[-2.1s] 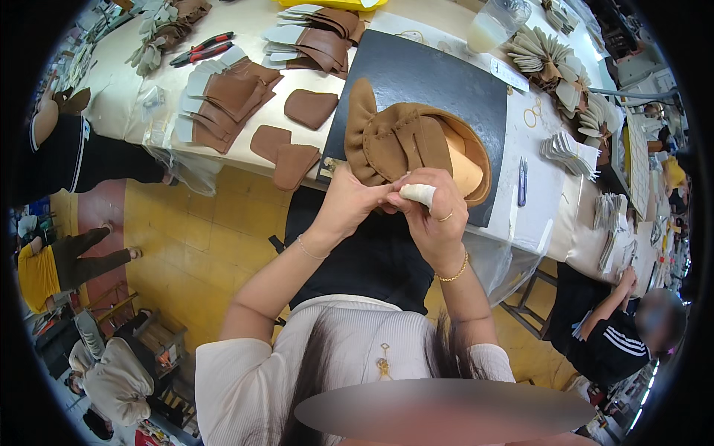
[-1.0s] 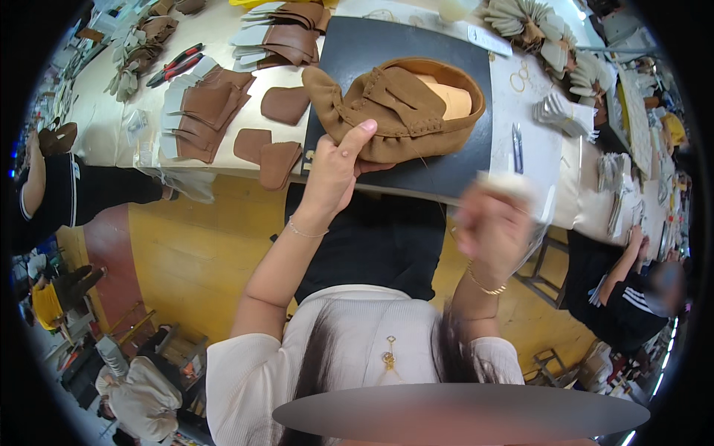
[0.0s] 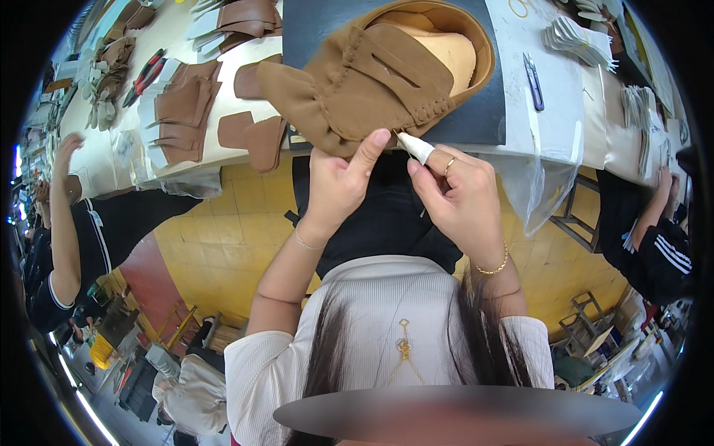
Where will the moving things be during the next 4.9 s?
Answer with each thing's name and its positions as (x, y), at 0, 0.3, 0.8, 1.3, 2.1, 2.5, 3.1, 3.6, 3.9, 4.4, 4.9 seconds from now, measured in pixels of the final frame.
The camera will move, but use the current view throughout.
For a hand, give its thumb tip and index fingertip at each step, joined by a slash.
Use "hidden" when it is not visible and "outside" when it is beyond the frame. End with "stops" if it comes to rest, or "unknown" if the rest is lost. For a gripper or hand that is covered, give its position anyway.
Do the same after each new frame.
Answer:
brown suede moccasin upper: (377, 78) (386, 86) (390, 75) (390, 76) (410, 58) (426, 208) (393, 210) (390, 219) (394, 222) (420, 159) (407, 133)
left hand: (383, 133)/(381, 123) (398, 154)/(392, 143) (372, 115)/(373, 125) (386, 126)/(376, 128) (364, 99)/(404, 57) (440, 89)/(430, 107) (385, 102)/(404, 118) (395, 117)/(418, 135) (390, 119)/(416, 135) (374, 78)/(396, 89) (340, 72)/(356, 70)
right hand: (413, 165)/(415, 163) (424, 171)/(426, 169) (418, 141)/(420, 142) (428, 143)/(432, 140) (449, 65)/(456, 56) (469, 113)/(447, 97) (415, 130)/(396, 123) (418, 137)/(391, 131) (421, 152)/(391, 138) (493, 74)/(491, 56) (380, 101)/(381, 91)

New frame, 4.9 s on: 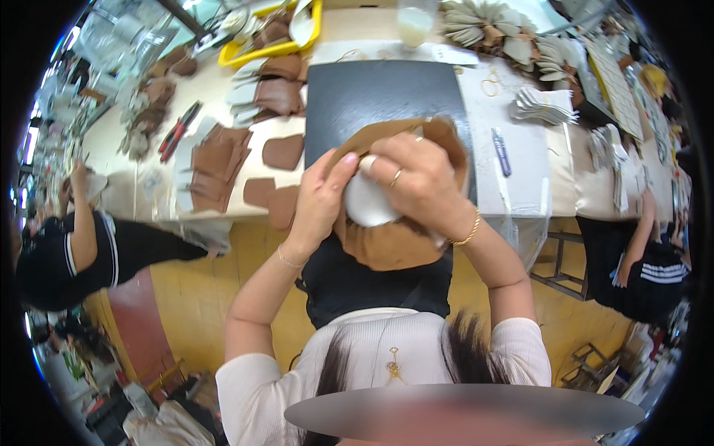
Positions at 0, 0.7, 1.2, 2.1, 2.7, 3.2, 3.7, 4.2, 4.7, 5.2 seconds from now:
brown suede moccasin upper: (396, 201) (383, 192) (374, 170) (366, 187) (368, 197) (370, 193) (370, 193) (371, 191) (370, 166) (344, 164)
sewing needle with thread: hidden hidden (498, 196) (353, 145) hidden hidden hidden hidden hidden hidden
left hand: (349, 154)/(360, 152) (339, 164)/(332, 157) (328, 133)/(333, 128) (340, 134)/(352, 138) (346, 138)/(350, 149) (346, 136)/(351, 144) (346, 136)/(352, 142) (343, 134)/(349, 144) (340, 182)/(345, 168) (314, 185)/(283, 170)
right hand: (377, 175)/(378, 168) (347, 192)/(351, 186) (606, 244)/(596, 204) (389, 144)/(375, 140) (371, 145)/(366, 144) (368, 145)/(378, 145) (368, 140)/(376, 142) (362, 138)/(366, 136) (396, 125)/(396, 92) (360, 187)/(359, 163)

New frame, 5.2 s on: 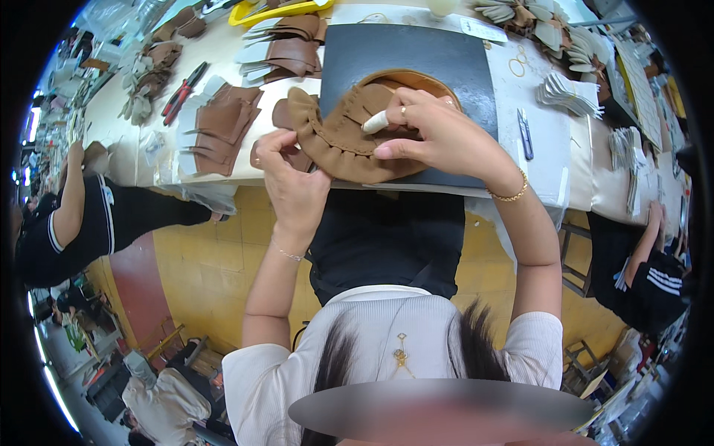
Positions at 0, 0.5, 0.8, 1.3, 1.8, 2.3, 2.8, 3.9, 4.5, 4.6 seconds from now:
brown suede moccasin upper: (363, 128) (357, 139) (363, 132) (369, 146) (371, 141) (370, 142) (371, 144) (402, 176) (405, 168) (404, 166)
sewing needle with thread: hidden (346, 175) (355, 138) (375, 151) (397, 167) (379, 182) (380, 185) hidden hidden hidden
left hand: (327, 150)/(295, 132) (332, 179)/(329, 161) (346, 164)/(342, 146) (357, 176)/(351, 157) (370, 191)/(364, 170) (374, 196)/(364, 174) (377, 196)/(363, 175) (372, 155)/(368, 125) (364, 101)/(378, 111) (367, 101)/(379, 111)
right hand: (379, 154)/(379, 129) (356, 168)/(364, 152) (361, 136)/(374, 130) (568, 75)/(555, 69) (450, 158)/(431, 151) (420, 186)/(413, 176) (413, 196)/(412, 185) (425, 125)/(427, 102) (393, 130)/(400, 109) (393, 128)/(403, 114)

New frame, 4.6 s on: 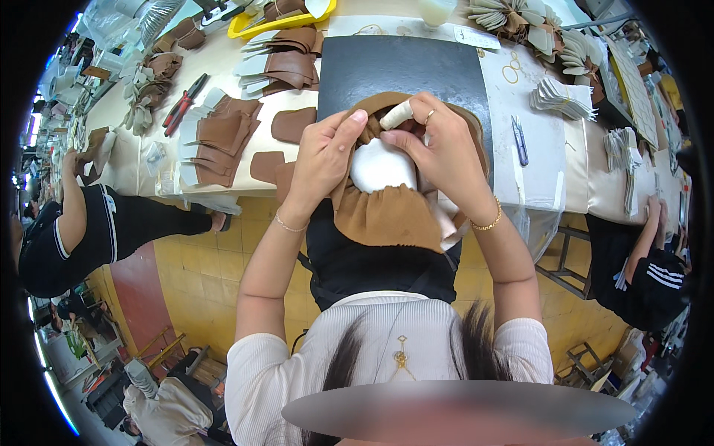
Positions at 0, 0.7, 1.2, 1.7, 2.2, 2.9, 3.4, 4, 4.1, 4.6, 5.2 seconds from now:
brown suede moccasin upper: (399, 176) (396, 181) (407, 178) (406, 180) (414, 169) (425, 166) (447, 149) (462, 160) (460, 174) (449, 164) (440, 178)
sewing needle with thread: hidden hidden hidden (390, 147) (400, 124) (416, 122) (424, 141) (434, 165) (438, 167) (439, 152) (630, 126)
left hand: (363, 114)/(375, 123) (385, 144)/(378, 130) (370, 132)/(373, 126) (370, 135)/(380, 127) (384, 121)/(394, 113) (403, 116)/(410, 111) (405, 189)/(418, 164) (417, 200)/(425, 193) (418, 200)/(426, 197) (409, 182)/(430, 167) (393, 206)/(407, 191)
right hand: (388, 139)/(398, 125) (384, 134)/(392, 128) (595, 166)/(561, 165) (409, 171)/(413, 164) (425, 151)/(427, 147) (447, 153)/(454, 156) (434, 206)/(432, 188) (492, 195)/(506, 173) (461, 187)/(465, 168) (458, 142)/(462, 143) (655, 120)/(640, 109)

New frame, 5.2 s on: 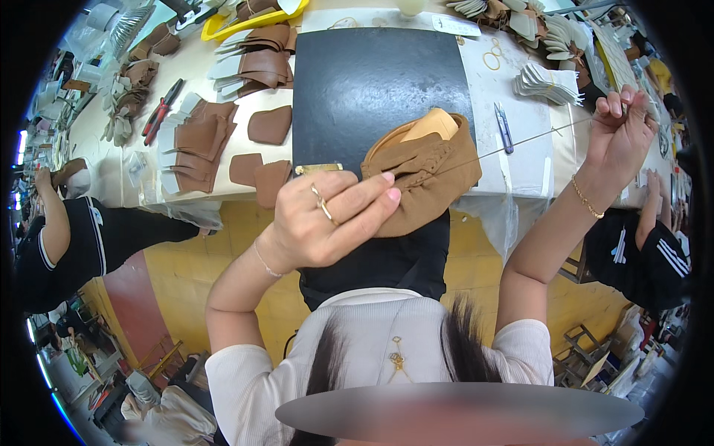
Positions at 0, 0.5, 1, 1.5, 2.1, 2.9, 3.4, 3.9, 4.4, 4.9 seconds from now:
brown suede moccasin upper: (418, 173) (415, 182) (408, 192) (418, 224) (419, 217) (380, 263) (387, 270) (388, 237) (366, 127) (321, 125)
sewing needle with thread: (620, 110) (415, 181) (413, 190) hidden hidden hidden hidden hidden hidden (330, 217)
left hand: (371, 204)/(385, 188) (379, 209)/(389, 207) (377, 220)/(386, 217) (379, 234)/(394, 219) (374, 234)/(388, 223) (374, 155)/(396, 166) (375, 185)/(383, 194) (382, 160)/(390, 164) (331, 94)/(333, 51) (307, 99)/(318, 92)
right hand: (647, 104)/(630, 93) (464, 194)/(452, 179) (459, 213)/(452, 192) (433, 210)/(447, 196) (402, 203)/(415, 177) (381, 172)/(369, 170) (387, 170)/(382, 172) (399, 164)/(398, 163) (459, 129)/(457, 124) (342, 218)/(340, 206)

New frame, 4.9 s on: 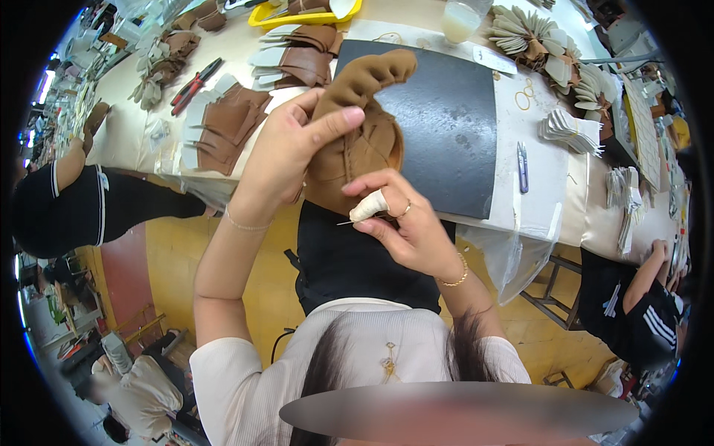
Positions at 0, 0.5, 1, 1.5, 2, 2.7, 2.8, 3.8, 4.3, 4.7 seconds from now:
brown suede moccasin upper: (357, 134) (369, 134) (380, 138) (405, 137) (403, 170) (407, 168) (408, 167) (417, 169) stops
sewing needle with thread: (347, 223) (385, 137) (393, 144) hidden hidden hidden hidden hidden hidden hidden
left hand: (349, 106)/(358, 101) (354, 112)/(370, 101) (371, 123)/(384, 120) (389, 219)/(419, 194) (398, 245)/(415, 230) (407, 243)/(424, 225) (407, 244)/(425, 226) (415, 250)/(436, 229) (415, 250)/(435, 228) (411, 222)/(422, 204)
right hand: (358, 226)/(359, 215) (404, 159)/(403, 139) (413, 169)/(415, 156) (417, 219)/(416, 212) (410, 246)/(415, 227) (417, 243)/(430, 222) (417, 244)/(431, 221) (428, 244)/(434, 219) (429, 239)/(438, 223) (427, 233)/(427, 229)

